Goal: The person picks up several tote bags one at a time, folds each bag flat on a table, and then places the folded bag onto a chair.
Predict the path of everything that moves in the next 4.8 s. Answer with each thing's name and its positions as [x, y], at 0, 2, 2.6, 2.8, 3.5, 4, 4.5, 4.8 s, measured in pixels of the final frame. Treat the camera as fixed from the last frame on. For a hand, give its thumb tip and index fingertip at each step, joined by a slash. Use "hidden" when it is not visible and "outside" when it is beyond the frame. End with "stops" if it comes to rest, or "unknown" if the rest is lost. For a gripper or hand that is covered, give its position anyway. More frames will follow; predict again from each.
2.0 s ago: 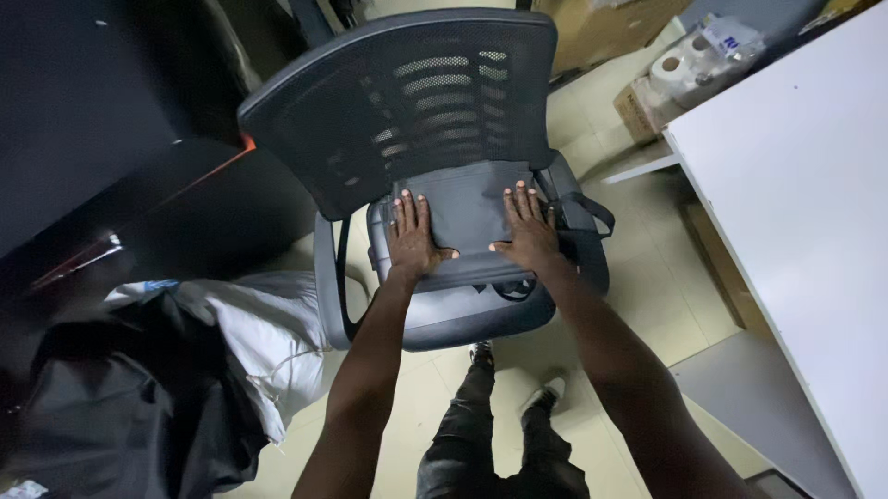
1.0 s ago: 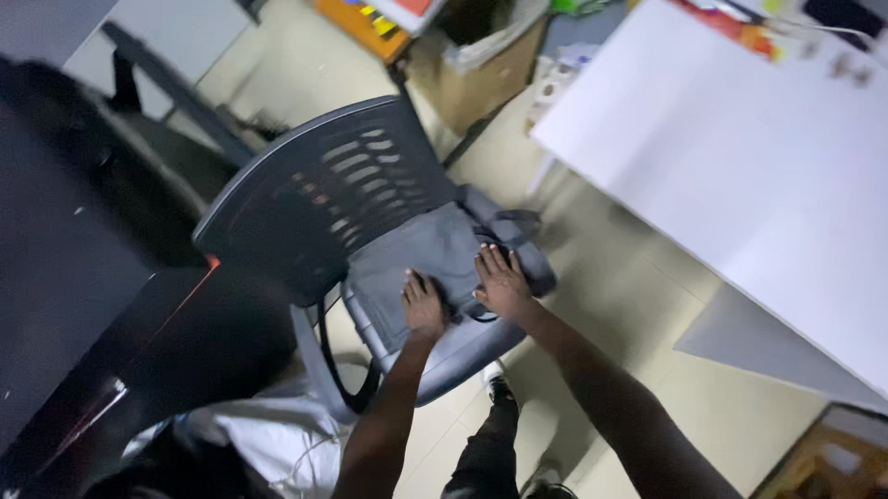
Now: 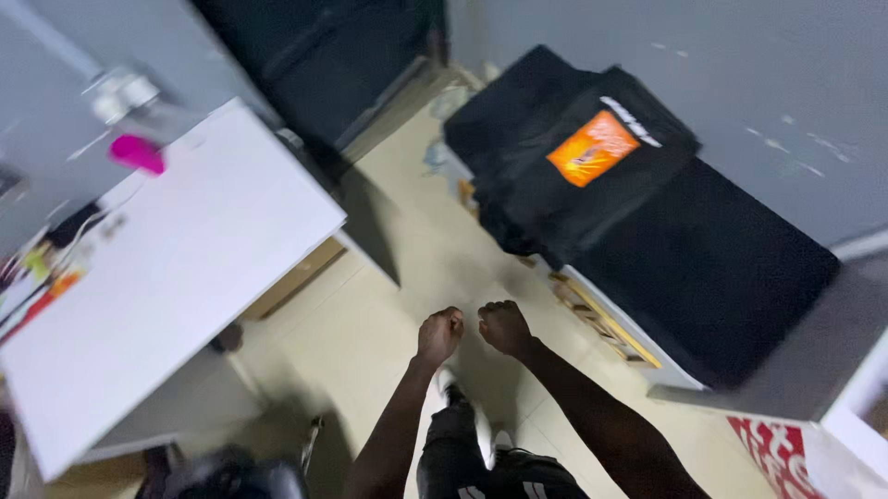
black tote bag with orange logo: [583, 159] [570, 229] [575, 224] [580, 236] [555, 185] [457, 196] [358, 251] [325, 277]
left hand: [458, 325]/[458, 326] [525, 178]/[513, 175] [520, 171]/[518, 168] [547, 156]/[544, 164] [523, 121]/[511, 126] [392, 158]/[384, 168] [237, 268]/[257, 276] [173, 328]/[203, 326]
right hand: [481, 325]/[483, 319] [649, 260]/[648, 255] [657, 246]/[663, 247] [691, 209]/[695, 217] [658, 157]/[663, 141] [547, 113]/[558, 127] [389, 194]/[386, 169] [320, 195]/[315, 179]

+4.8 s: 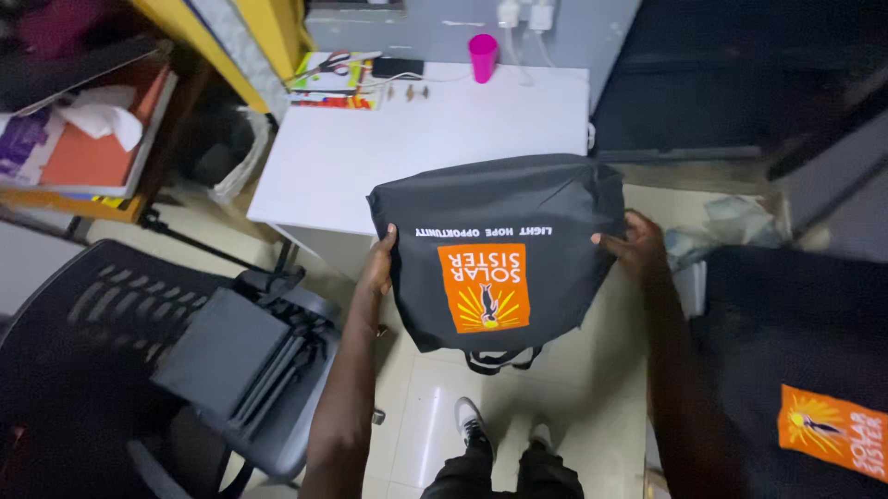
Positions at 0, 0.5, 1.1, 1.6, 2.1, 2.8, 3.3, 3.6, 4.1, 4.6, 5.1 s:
black tote bag with orange logo: [497, 256] [481, 198] [460, 197] [444, 194] [480, 195] [427, 177] [432, 181] [432, 182] [435, 183] stops
left hand: [396, 220]/[410, 233] [397, 219]/[404, 228] [363, 230]/[368, 244] [337, 243]/[314, 245] [373, 243]/[374, 248] [315, 249]/[315, 239] [335, 238]/[334, 252] [340, 249]/[340, 256] [351, 238]/[341, 240] [345, 235]/[337, 235] [363, 224]/[346, 213]
right hand: [594, 238]/[604, 220] [543, 115]/[549, 104] [461, 219]/[478, 193] [459, 213]/[473, 180] [500, 209]/[531, 185] [443, 205]/[466, 168] [457, 240]/[447, 216] [463, 241]/[453, 221] [445, 224]/[458, 195] [449, 223]/[459, 193] [422, 240]/[425, 208]

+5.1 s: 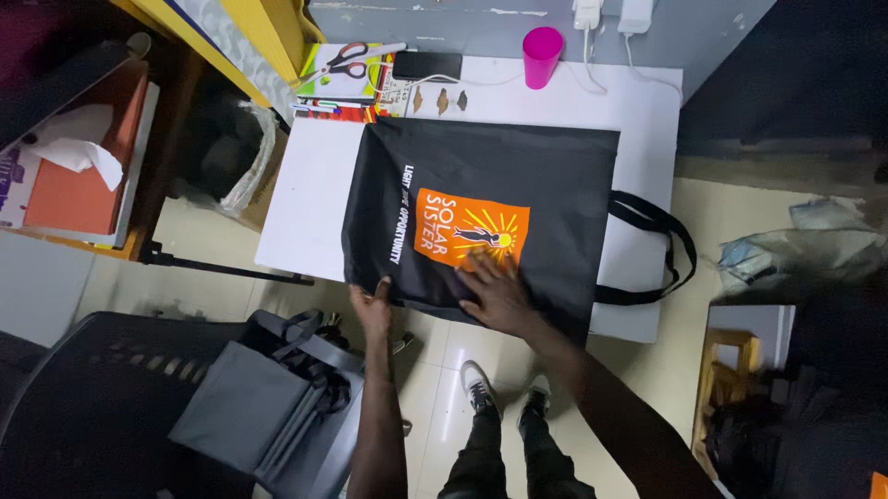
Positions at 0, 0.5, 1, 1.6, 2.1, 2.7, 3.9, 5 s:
black tote bag with orange logo: [481, 225] [495, 225] [507, 233] [528, 231] [545, 233] [545, 237] [539, 232] [528, 244]
left hand: [390, 275]/[370, 262] [410, 296]/[406, 261] [431, 309]/[447, 280] [507, 305]/[535, 305] [569, 343]/[594, 316] [528, 295]/[505, 258] [470, 316]/[494, 279] [473, 275]/[465, 270]
right hand: [460, 306]/[464, 264] [465, 289]/[468, 249] [482, 236]/[477, 202] [557, 256]/[573, 230] [574, 222]/[599, 202] [561, 247]/[596, 216] [608, 294]/[580, 260] [582, 244]/[579, 222]

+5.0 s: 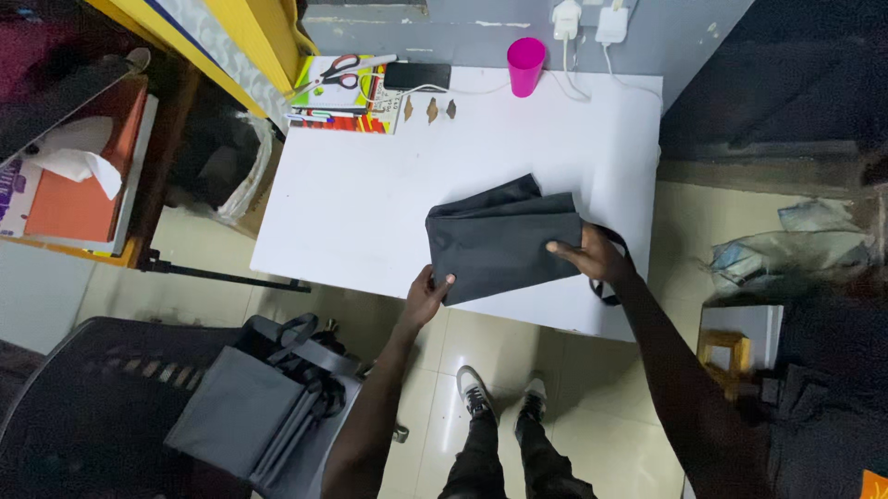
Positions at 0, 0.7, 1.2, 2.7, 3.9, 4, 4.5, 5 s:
black tote bag with orange logo: [505, 244] [479, 255] [487, 251] [493, 250] [231, 428] [189, 441] [182, 423] [211, 406]
left hand: [453, 275]/[447, 271] [439, 255]/[424, 258] [476, 263]/[459, 222] [461, 230]/[436, 226] [207, 448]/[208, 460] [182, 457]/[177, 466] [228, 415]/[195, 418] [255, 404]/[221, 408]
right hand: [555, 242]/[553, 222] [510, 222]/[515, 200] [512, 221]/[524, 192] [536, 240]/[577, 240] [279, 349]/[298, 336] [249, 354]/[266, 340] [242, 397]/[237, 358] [258, 392]/[254, 355]

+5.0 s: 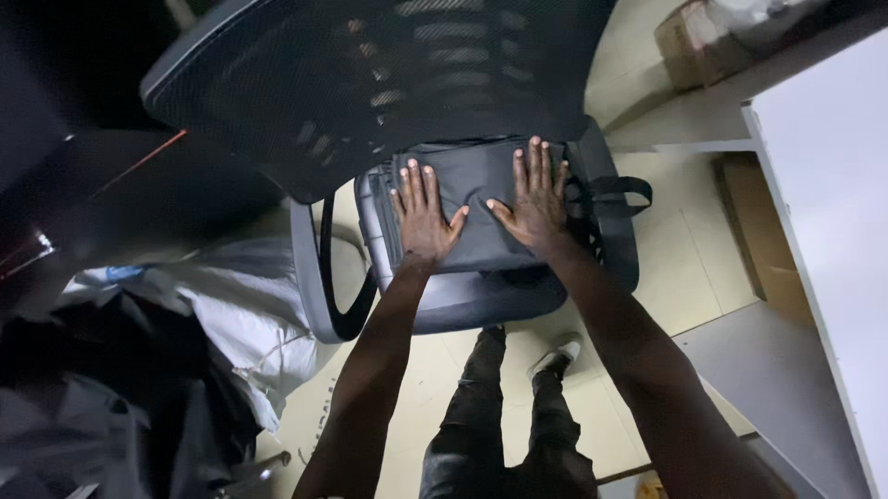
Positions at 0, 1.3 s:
black tote bag with orange logo: [479, 208] [529, 335]
left hand: [469, 209]/[428, 169] [666, 480]/[668, 482]
right hand: [487, 203]/[517, 153] [655, 488]/[652, 491]

